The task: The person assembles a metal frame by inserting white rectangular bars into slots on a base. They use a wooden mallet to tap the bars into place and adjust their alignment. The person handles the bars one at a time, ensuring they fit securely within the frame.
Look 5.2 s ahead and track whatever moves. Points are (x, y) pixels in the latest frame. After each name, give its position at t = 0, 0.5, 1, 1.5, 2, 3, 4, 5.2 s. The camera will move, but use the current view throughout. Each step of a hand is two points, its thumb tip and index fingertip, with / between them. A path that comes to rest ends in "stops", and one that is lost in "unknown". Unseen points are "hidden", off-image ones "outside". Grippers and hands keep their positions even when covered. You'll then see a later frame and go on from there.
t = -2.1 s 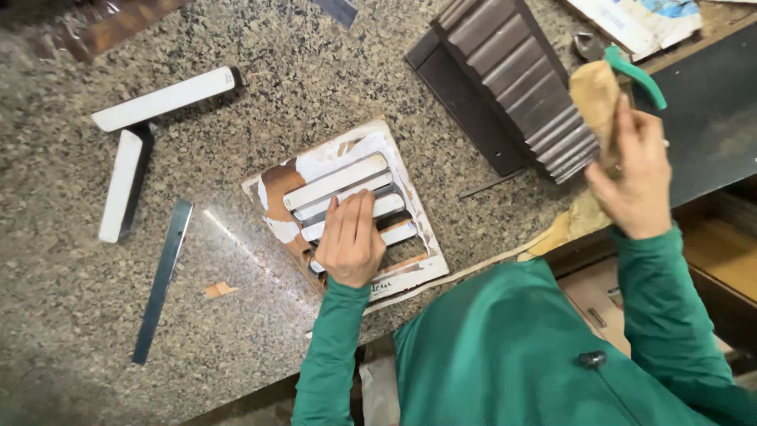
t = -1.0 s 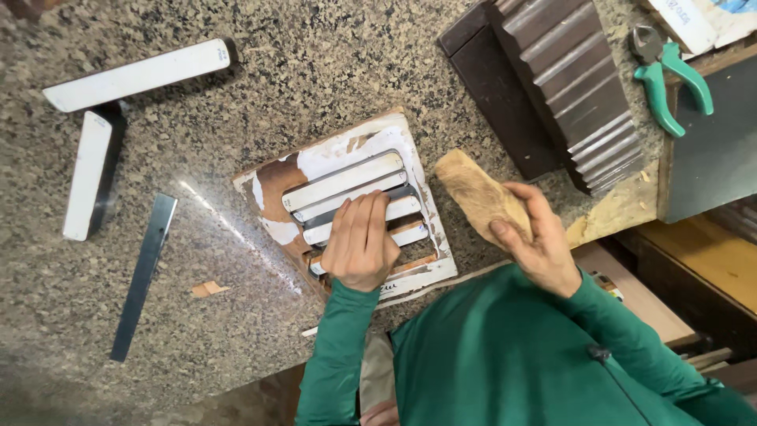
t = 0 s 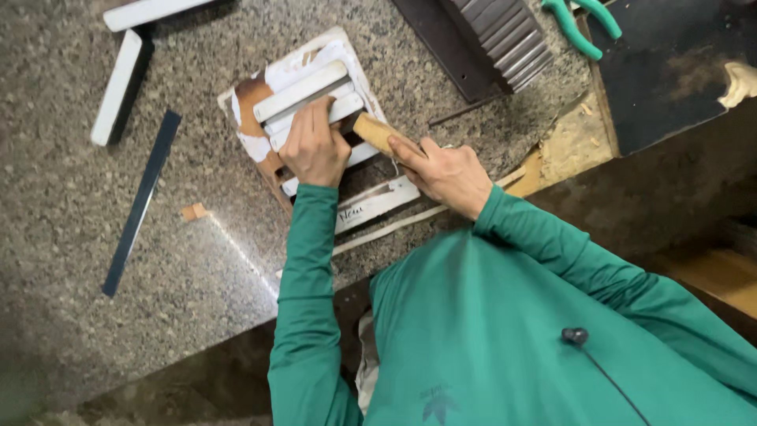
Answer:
wooden block mallet: (388, 141) (387, 141) (401, 140) (389, 151) (385, 147) (398, 141) (391, 145) (379, 103)
left hand: (327, 127)/(327, 99) (329, 130)/(328, 102) (330, 131)/(328, 100) (332, 138)/(330, 108) (335, 132)/(329, 104) (345, 129)/(332, 105) (347, 127)/(332, 103) (343, 121)/(332, 98)
right hand: (408, 174)/(391, 141) (406, 175)/(389, 144) (413, 167)/(410, 130) (410, 180)/(396, 144) (408, 178)/(391, 142) (412, 169)/(407, 129) (413, 172)/(404, 138) (398, 134)/(394, 98)

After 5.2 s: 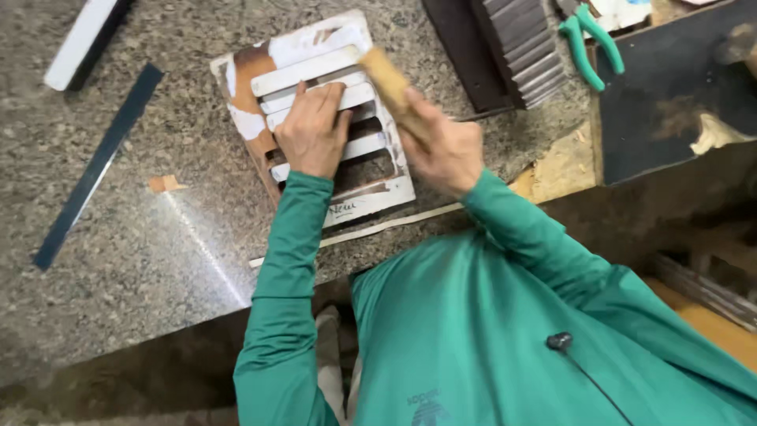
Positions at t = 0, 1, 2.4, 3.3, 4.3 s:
wooden block mallet: (394, 92) (394, 146) (395, 150) (445, 135) hidden
white rounded bar: (321, 106) (320, 113) (326, 115) (326, 114) (319, 122)
dark metal loop band: hidden hidden hidden (355, 97) (324, 116)
left hand: (348, 106)/(342, 79) (355, 108)/(342, 80) (358, 118)/(350, 88) (343, 121)/(349, 87) (337, 117)/(343, 99)
right hand: (407, 128)/(412, 89) (409, 176)/(400, 133) (414, 184)/(399, 143) (448, 146)/(456, 117) (380, 123)/(368, 94)

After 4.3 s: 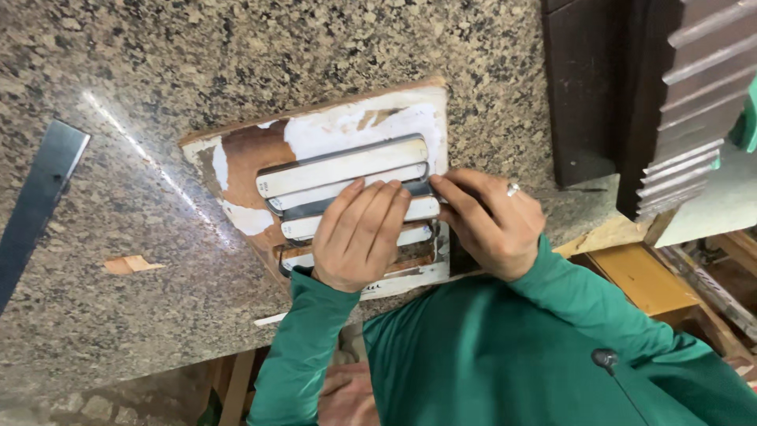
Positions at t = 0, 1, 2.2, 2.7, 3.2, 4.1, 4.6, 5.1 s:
wooden block mallet: hidden (544, 252) (544, 252) (516, 232) (568, 208) stops
white rounded bar: (361, 218) (366, 206) (353, 198) (352, 197) (360, 187) (369, 179) (376, 159) (343, 163)
dark metal loop band: (367, 198) (401, 208) (396, 195) hidden hidden hidden (307, 169) (296, 159)
left hand: (387, 208)/(401, 187) (378, 206)/(400, 173) (376, 198)/(388, 180) (370, 196)/(385, 180) (380, 185)/(389, 165) (366, 217)/(315, 230) (272, 199)/(247, 187) (263, 200)/(231, 184)
right hand: (443, 206)/(439, 178) (435, 203)/(453, 191) (430, 189)/(447, 183) (494, 260)/(523, 249) (449, 195)/(444, 187) (441, 188)/(436, 172) (440, 170)/(422, 151) (353, 174)/(321, 151)

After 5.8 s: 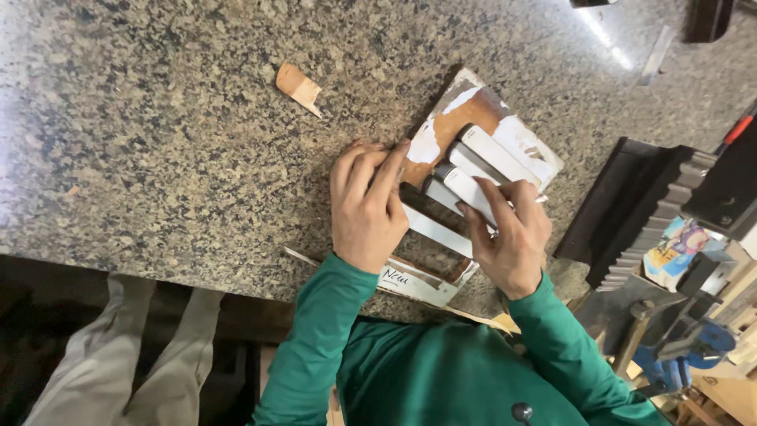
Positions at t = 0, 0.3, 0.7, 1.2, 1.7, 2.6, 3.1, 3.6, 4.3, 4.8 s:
white rounded bar: (475, 196) (474, 195) (472, 198) (475, 201) (471, 205) (476, 196) (479, 194) (469, 191) (491, 262) (456, 302)
dark metal loop band: (445, 173) (446, 164) (443, 168) (443, 172) (441, 172) (444, 167) (445, 168) (441, 166) (488, 251) (465, 320)
left hand: (391, 178)/(404, 143) (388, 177)/(403, 141) (388, 176)/(401, 140) (388, 183)/(402, 144) (389, 179)/(401, 144) (387, 180)/(401, 139) (388, 184)/(403, 142) (386, 184)/(404, 142) (417, 228)/(418, 200) (469, 315)/(466, 287)
right hand: (467, 208)/(480, 177) (468, 199)/(483, 170) (462, 203)/(472, 174) (467, 206)/(475, 175) (463, 212)/(472, 178) (469, 202)/(475, 169) (466, 200)/(474, 170) (460, 199)/(470, 171) (493, 278)/(517, 256) (498, 348)/(478, 327)

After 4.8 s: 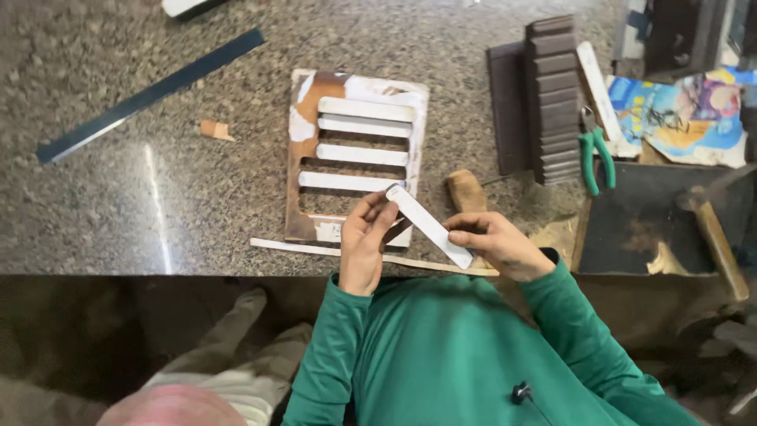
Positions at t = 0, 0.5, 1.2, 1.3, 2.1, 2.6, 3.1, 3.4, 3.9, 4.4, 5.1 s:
wooden block mallet: (467, 196) (467, 196) (467, 196) (467, 196) (467, 196) (467, 196) (467, 196) (467, 196) (467, 196) (453, 218) (461, 205)
white rounded bar: (429, 226) (433, 265) (480, 187) stops
dark metal loop band: (408, 222) (437, 275) (424, 243) (419, 247) (328, 148) (320, 140) (319, 137) (322, 136) (332, 144) (362, 152) (369, 141)
left hand: (390, 208)/(392, 193) (412, 253)/(416, 228) (382, 231)/(379, 222) (373, 228)/(372, 221) (270, 170)/(263, 150) (266, 167)/(260, 146) (264, 166)/(262, 145) (264, 169)/(264, 144) (268, 168)/(263, 147) (367, 168)/(369, 135) (367, 154)/(383, 136)
right hand: (453, 238)/(441, 233) (466, 283)/(443, 276) (485, 287)/(498, 255) (441, 276)/(464, 242) (344, 159)/(342, 139) (318, 155)/(320, 131) (313, 151)/(314, 134) (315, 148)/(314, 134) (311, 158)/(309, 126) (432, 245)/(475, 213) (472, 229)/(474, 214)

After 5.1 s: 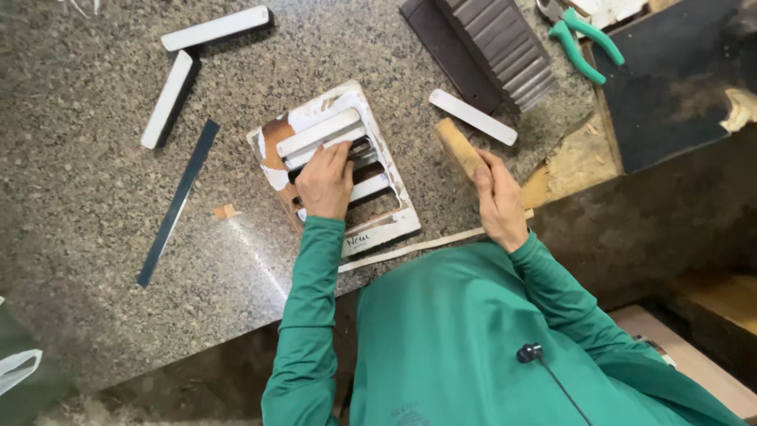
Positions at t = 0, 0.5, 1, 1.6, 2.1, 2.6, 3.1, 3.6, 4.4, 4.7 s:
wooden block mallet: (462, 151) (402, 180) (397, 186) (413, 140) (417, 137) (349, 163) (296, 186) (364, 169) (438, 191) (438, 191)
white rounded bar: (473, 117) (473, 117) (473, 117) (473, 117) (473, 117) (473, 117) (473, 117) (473, 117) (462, 122) (458, 142)
dark metal loop band: (335, 159) (340, 160) (334, 162) (333, 164) (326, 164) (313, 178) stops
left hand: (349, 163)/(348, 143) (354, 164)/(350, 142) (352, 165)/(348, 142) (349, 164)/(346, 143) (349, 169)/(336, 144) (281, 220)/(267, 210) (292, 220)/(282, 210) (288, 227)/(277, 217) (298, 228)/(287, 216) (378, 248)/(368, 224)
right hand: (478, 173)/(479, 154) (416, 202)/(417, 165) (408, 209)/(408, 173) (411, 171)/(429, 134) (415, 174)/(432, 143) (356, 198)/(345, 174) (328, 210)/(296, 190) (383, 195)/(367, 166) (471, 153)/(477, 127) (465, 170)/(472, 150)

